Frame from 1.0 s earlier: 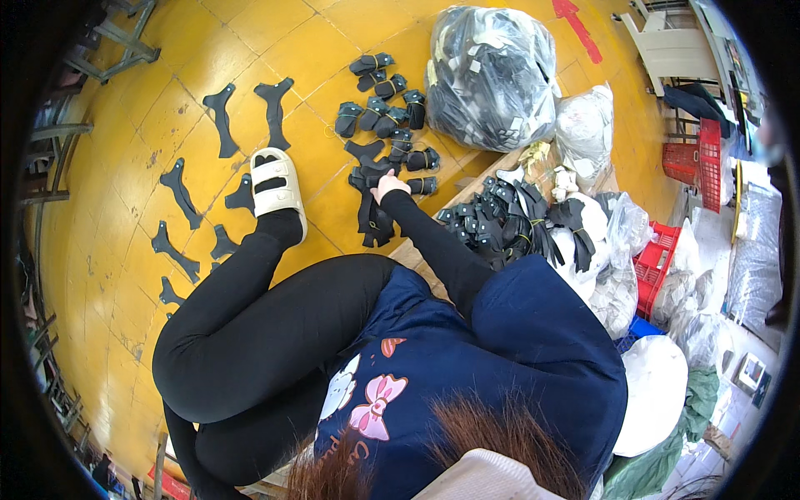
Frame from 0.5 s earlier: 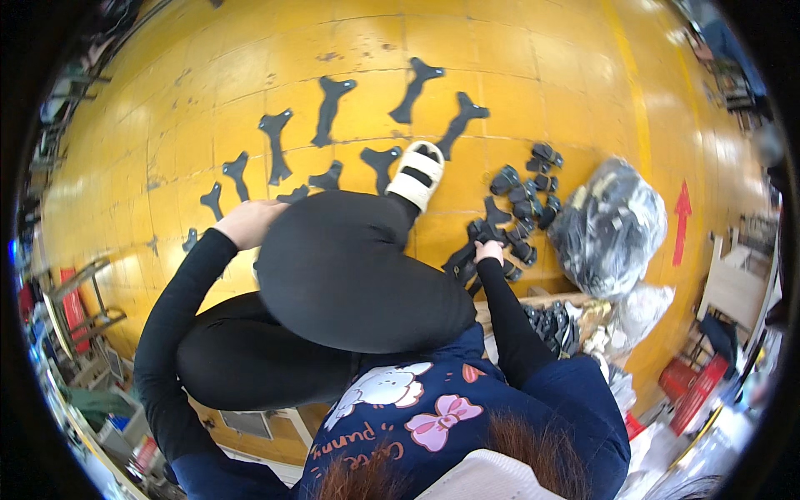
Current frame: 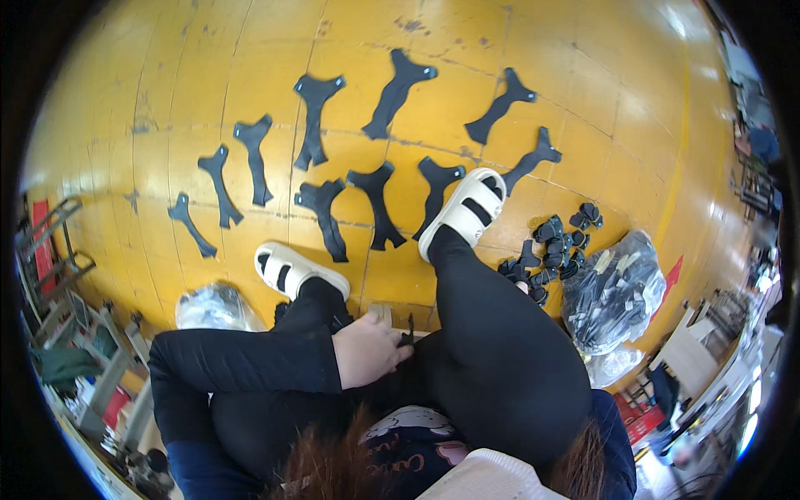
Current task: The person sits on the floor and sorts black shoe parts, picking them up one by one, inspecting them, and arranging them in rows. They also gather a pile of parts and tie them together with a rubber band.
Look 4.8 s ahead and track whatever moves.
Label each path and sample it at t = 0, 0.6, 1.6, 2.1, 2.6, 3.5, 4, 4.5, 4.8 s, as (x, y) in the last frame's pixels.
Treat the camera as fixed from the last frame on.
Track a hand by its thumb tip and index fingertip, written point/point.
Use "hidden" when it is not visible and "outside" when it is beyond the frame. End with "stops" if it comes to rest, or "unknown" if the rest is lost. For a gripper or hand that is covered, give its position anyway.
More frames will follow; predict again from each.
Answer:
left hand: (388, 358)/(394, 345) (363, 328)/(396, 300) (346, 319)/(360, 280) (335, 309)/(349, 272) (327, 307)/(354, 273) (450, 444)/(495, 420) (468, 456)/(495, 434) (458, 456)/(496, 431) (459, 455)/(496, 427)
right hand: (499, 279)/(502, 284) (487, 267)/(495, 259) (523, 266)/(534, 265) (530, 265)/(543, 266) (558, 250)/(569, 257) (554, 266)/(562, 268) (541, 222)/(560, 221) (534, 225)/(545, 227) (536, 226)/(544, 230)

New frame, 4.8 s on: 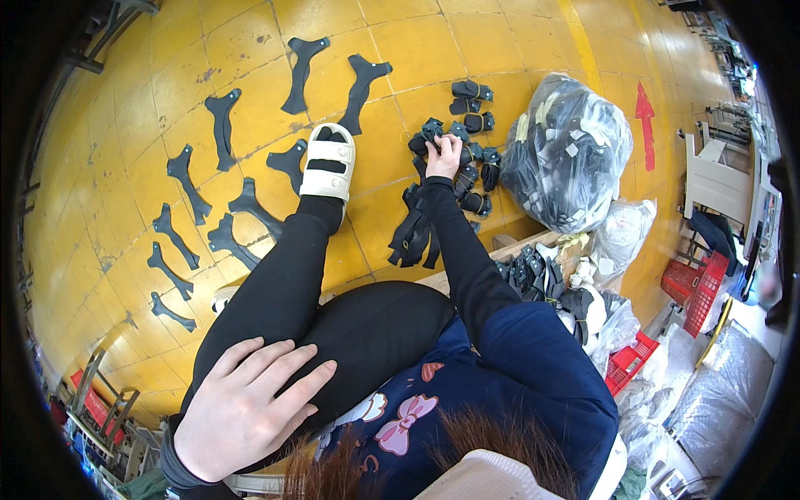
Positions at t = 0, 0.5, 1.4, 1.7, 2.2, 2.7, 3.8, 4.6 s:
bundle of black shoe parts: (435, 135) (419, 138) (153, 247) (156, 262) (157, 269) (177, 261) (207, 258) (171, 256)
green rubber band: hidden hidden (180, 231) (185, 247) (185, 252) (201, 247) hidden (205, 197)
left hand: (309, 411)/(326, 370) (311, 408)/(327, 366) (178, 241)/(197, 216) (181, 260)/(198, 233) (184, 265)/(195, 241) (205, 253)/(216, 236) (241, 265)/(239, 233) (188, 254)/(200, 225)
right hand: (429, 143)/(437, 141) (422, 145)/(430, 143) (189, 204)/(175, 194) (197, 229)/(188, 226) (197, 241)/(187, 236) (217, 234)/(206, 233) (204, 172)/(191, 194) (197, 223)/(185, 190)

